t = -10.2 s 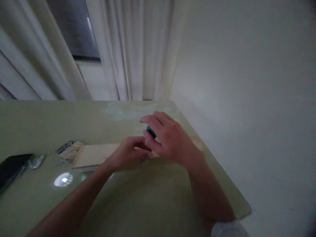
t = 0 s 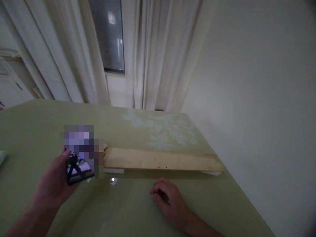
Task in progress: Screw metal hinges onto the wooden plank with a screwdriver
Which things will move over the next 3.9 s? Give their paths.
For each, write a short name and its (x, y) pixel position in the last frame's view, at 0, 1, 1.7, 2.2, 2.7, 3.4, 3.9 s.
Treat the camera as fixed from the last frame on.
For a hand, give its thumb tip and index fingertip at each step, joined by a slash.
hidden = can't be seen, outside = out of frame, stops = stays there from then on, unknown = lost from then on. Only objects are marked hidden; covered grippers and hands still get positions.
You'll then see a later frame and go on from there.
smartphone: hidden (81, 157) (80, 153) (81, 150) (79, 150) (76, 151) (72, 152)

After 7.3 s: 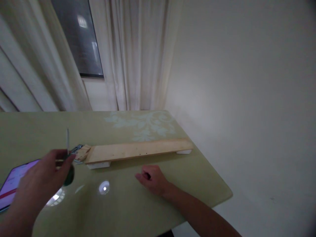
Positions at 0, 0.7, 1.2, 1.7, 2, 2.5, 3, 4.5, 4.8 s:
green-handled screwdriver: (69, 165) (154, 113) (164, 123) (163, 121) (161, 127) (164, 126) (160, 130) (176, 125) (169, 132)
small metal hinge: hidden hidden hidden (105, 130) (142, 128) (141, 126) (139, 130) (146, 142) (152, 139)
left hand: (80, 153)/(75, 155) (95, 134)/(94, 136) unknown
right hand: (136, 177)/(146, 180) (150, 110)/(157, 112) (158, 113)/(165, 121) (151, 119)/(154, 119) (143, 126)/(143, 124) (147, 126)/(149, 124) (145, 129)/(145, 129) (159, 123)/(161, 125) (153, 133)/(154, 133)

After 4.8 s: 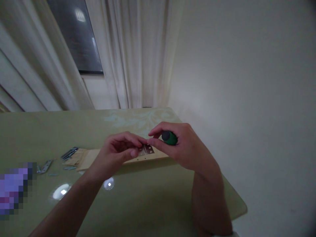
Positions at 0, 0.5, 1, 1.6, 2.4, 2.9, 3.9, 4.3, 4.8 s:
green-handled screwdriver: (169, 138) (162, 140) (159, 129) (164, 123) (163, 123) (163, 124) (164, 123) (161, 132) (168, 135)
small metal hinge: (147, 149) (146, 146) (144, 157) (144, 160) (144, 159) (144, 159) stops
left hand: (141, 149)/(138, 147) (146, 141)/(139, 130) (143, 155)/(143, 158) (141, 159)/(144, 162) (141, 162)/(143, 163) (140, 162)/(142, 163) (131, 146)/(130, 146) (60, 164)/(54, 171) (71, 155)/(74, 156)
right hand: (148, 140)/(150, 139) (147, 141)/(143, 136) (143, 127)/(145, 129) (147, 118)/(150, 122) (146, 118)/(150, 122) (146, 119)/(150, 122) (148, 118)/(151, 120) (158, 110)/(158, 117) (171, 108)/(169, 119)

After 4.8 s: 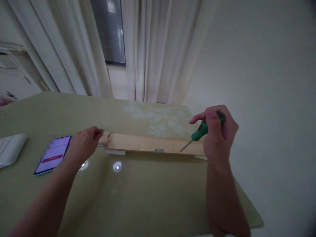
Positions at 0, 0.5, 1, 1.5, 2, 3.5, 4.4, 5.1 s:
green-handled screwdriver: (200, 133) (211, 123) (211, 121) (173, 132) (167, 133) (161, 131) stops
small metal screw: hidden (161, 129) (159, 126) (159, 146) (157, 148) stops
left hand: (101, 135)/(102, 136) (165, 126)/(166, 123) (167, 127)/(164, 124) (162, 148)/(160, 145) (157, 150)/(157, 147) (157, 154)/(153, 151) stops
right hand: (209, 107)/(202, 117) (257, 105)/(231, 114) (261, 105)/(233, 112) (172, 121)/(175, 122) (162, 124)/(165, 122) (162, 129)/(153, 120) (163, 130)/(157, 115) (160, 129)/(152, 117)

